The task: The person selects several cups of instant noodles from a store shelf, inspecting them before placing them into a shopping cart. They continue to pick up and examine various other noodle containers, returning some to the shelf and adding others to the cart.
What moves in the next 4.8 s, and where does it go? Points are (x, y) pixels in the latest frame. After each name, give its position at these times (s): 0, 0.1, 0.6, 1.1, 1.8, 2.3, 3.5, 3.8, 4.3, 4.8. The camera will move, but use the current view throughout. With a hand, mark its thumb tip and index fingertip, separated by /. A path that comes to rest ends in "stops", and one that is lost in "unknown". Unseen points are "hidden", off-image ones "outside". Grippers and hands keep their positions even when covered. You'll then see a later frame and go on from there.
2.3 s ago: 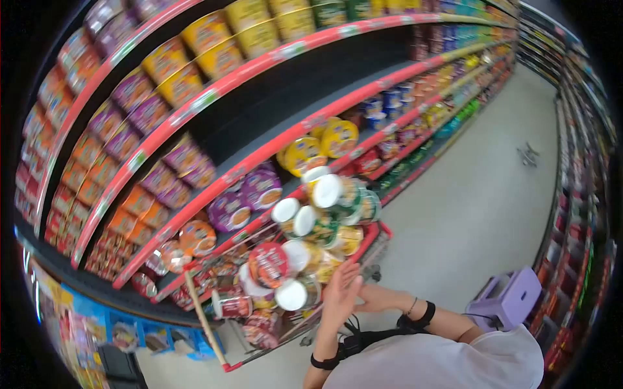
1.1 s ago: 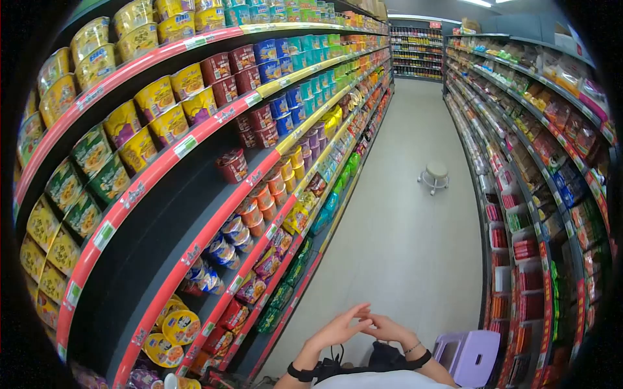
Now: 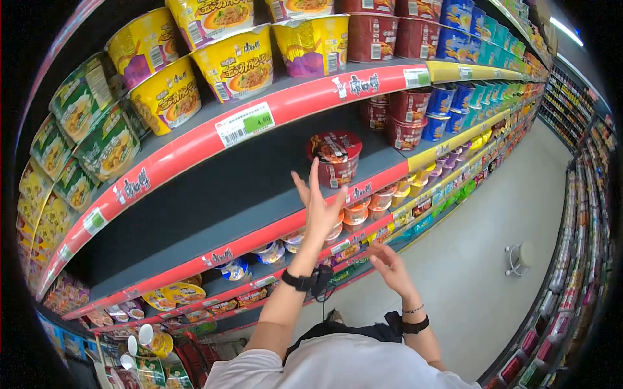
dark red noodle cup: (335, 159) (335, 158) (308, 191) (275, 331) outside outside (124, 379) (126, 378) (123, 373) (114, 362)
red noodle bowl with shiny lid: (123, 380) (123, 380) (123, 380) (123, 380) (123, 380) (123, 380) (116, 378) (117, 381) (114, 388) outside
left hand: (346, 188)/(315, 160) (342, 174)/(321, 148) (274, 215)/(270, 204) (288, 359)/(264, 358) outside unknown
right hand: (369, 260)/(369, 245) (368, 248)/(366, 235) (353, 214)/(355, 179) (294, 331)/(272, 305) outside outside (128, 388)/(110, 371) outside/(112, 372) (127, 384)/(112, 368) (116, 371)/(104, 357)

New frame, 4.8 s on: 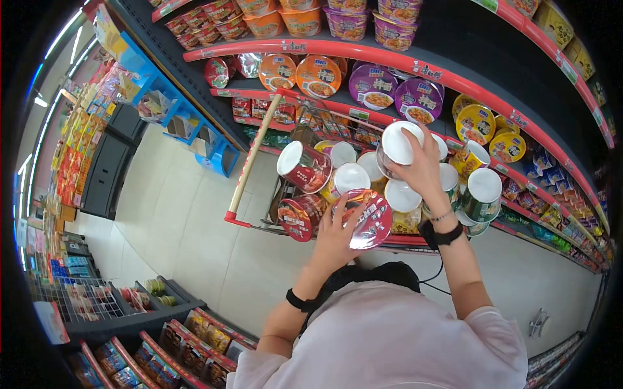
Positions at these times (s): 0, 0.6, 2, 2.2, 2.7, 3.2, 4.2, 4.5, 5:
dark red noodle cup: (400, 148) (374, 149) (384, 153) stops
left hand: (367, 246)/(364, 207) (375, 244)/(368, 207) (422, 260)/(413, 227) (487, 285)/(496, 259) (537, 307)/(549, 294) (574, 261)/(582, 250) (610, 195)/(608, 179) (610, 197)/(607, 180) (600, 212)/(591, 203)
right hand: (393, 164)/(405, 131) (371, 166)/(377, 144) (462, 226)/(466, 214) (499, 260)/(499, 253) (548, 297)/(550, 293) (579, 260)/(580, 257) unknown

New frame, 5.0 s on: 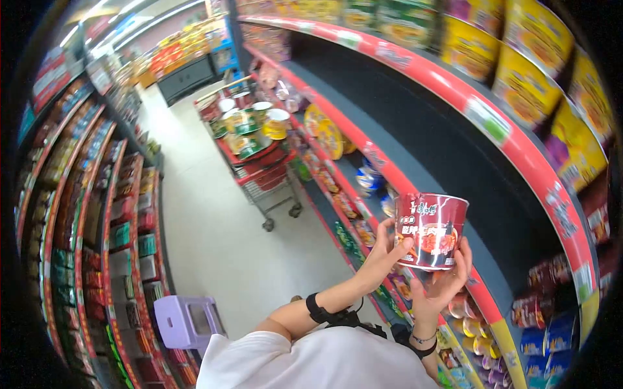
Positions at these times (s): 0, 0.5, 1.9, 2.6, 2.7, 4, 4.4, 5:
dark red noodle cup: (429, 230) (276, 187) (280, 149) stops
dark red noodle cup: (531, 311) (531, 311) (531, 311) (531, 311) (531, 311) (440, 299) (361, 238) (250, 147)
left hand: (408, 239)/(396, 217) (259, 196)/(250, 193) (276, 164)/(284, 170) (364, 304)/(367, 311) (381, 330)/(382, 336) (403, 307)/(435, 248) (321, 244)/(317, 195) (236, 160)/(237, 151)
right hand: (411, 280)/(460, 251) (263, 209)/(304, 176) (281, 169)/(303, 159) (373, 308)/(392, 318) (399, 334)/(415, 344) (468, 319)/(462, 301) (392, 260)/(382, 248) (242, 165)/(271, 135)

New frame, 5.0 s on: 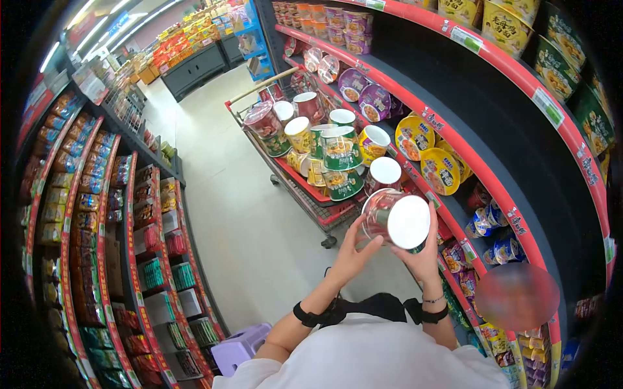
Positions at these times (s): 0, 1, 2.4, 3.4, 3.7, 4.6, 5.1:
dark red noodle cup: (397, 219) (385, 158) stops
dark red noodle cup: hidden hidden hidden (580, 321) hidden (539, 344) (398, 271)
left hand: (382, 241)/(363, 214) (374, 193)/(367, 187) (560, 348)/(565, 334) unknown
right hand: (392, 248)/(432, 204) (388, 183)/(412, 151) (538, 360)/(546, 354) unknown

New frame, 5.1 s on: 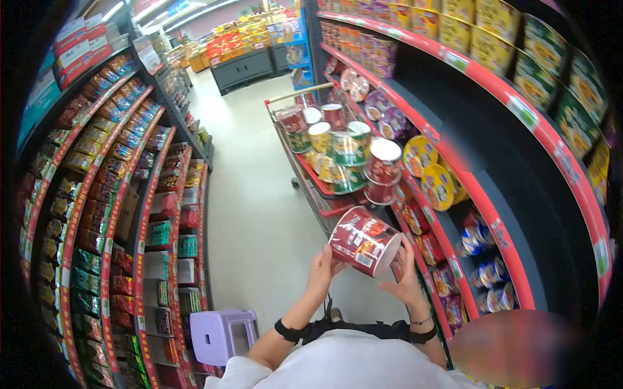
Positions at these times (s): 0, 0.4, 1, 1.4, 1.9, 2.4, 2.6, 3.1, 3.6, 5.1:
dark red noodle cup: (366, 241) (335, 171) (306, 112) (321, 115) stops
dark red noodle cup: (565, 331) (565, 331) (565, 331) (565, 331) (565, 331) (565, 331) (565, 331) (565, 331) (565, 331) (351, 204)
left hand: (328, 245)/(346, 247) (311, 188)/(303, 181) (300, 124)/(298, 122) (314, 112)/(314, 116) (321, 128)/(316, 124) (397, 228)/(406, 203) (426, 290)/(447, 266) (500, 316)/(512, 300) (518, 283)/(523, 269) (336, 224)/(318, 195)
right hand: (374, 285)/(404, 234) (339, 202)/(368, 159) (302, 134)/(320, 107) (309, 132)/(325, 118) (315, 148)/(328, 138) (381, 252)/(402, 247) (409, 307)/(430, 310) (494, 345)/(506, 348) unknown

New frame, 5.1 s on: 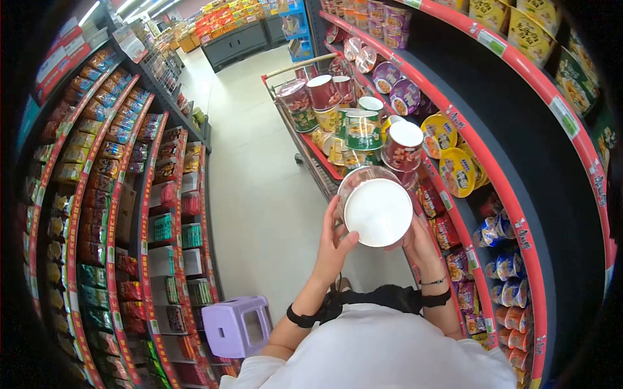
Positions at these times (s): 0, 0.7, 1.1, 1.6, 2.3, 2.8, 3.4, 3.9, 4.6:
dark red noodle cup: (376, 207) (418, 211) (461, 255) (510, 353) (546, 373) (551, 368) stops
left hand: (361, 235)/(336, 197) (396, 240)/(397, 189) (445, 262)/(446, 241) (508, 338)/(512, 335) (536, 388)/(554, 365) (543, 381)/(563, 354) unknown
right hand: (416, 204)/(390, 207) (426, 229)/(446, 199) (495, 291)/(495, 259) (517, 375)/(523, 358) unknown

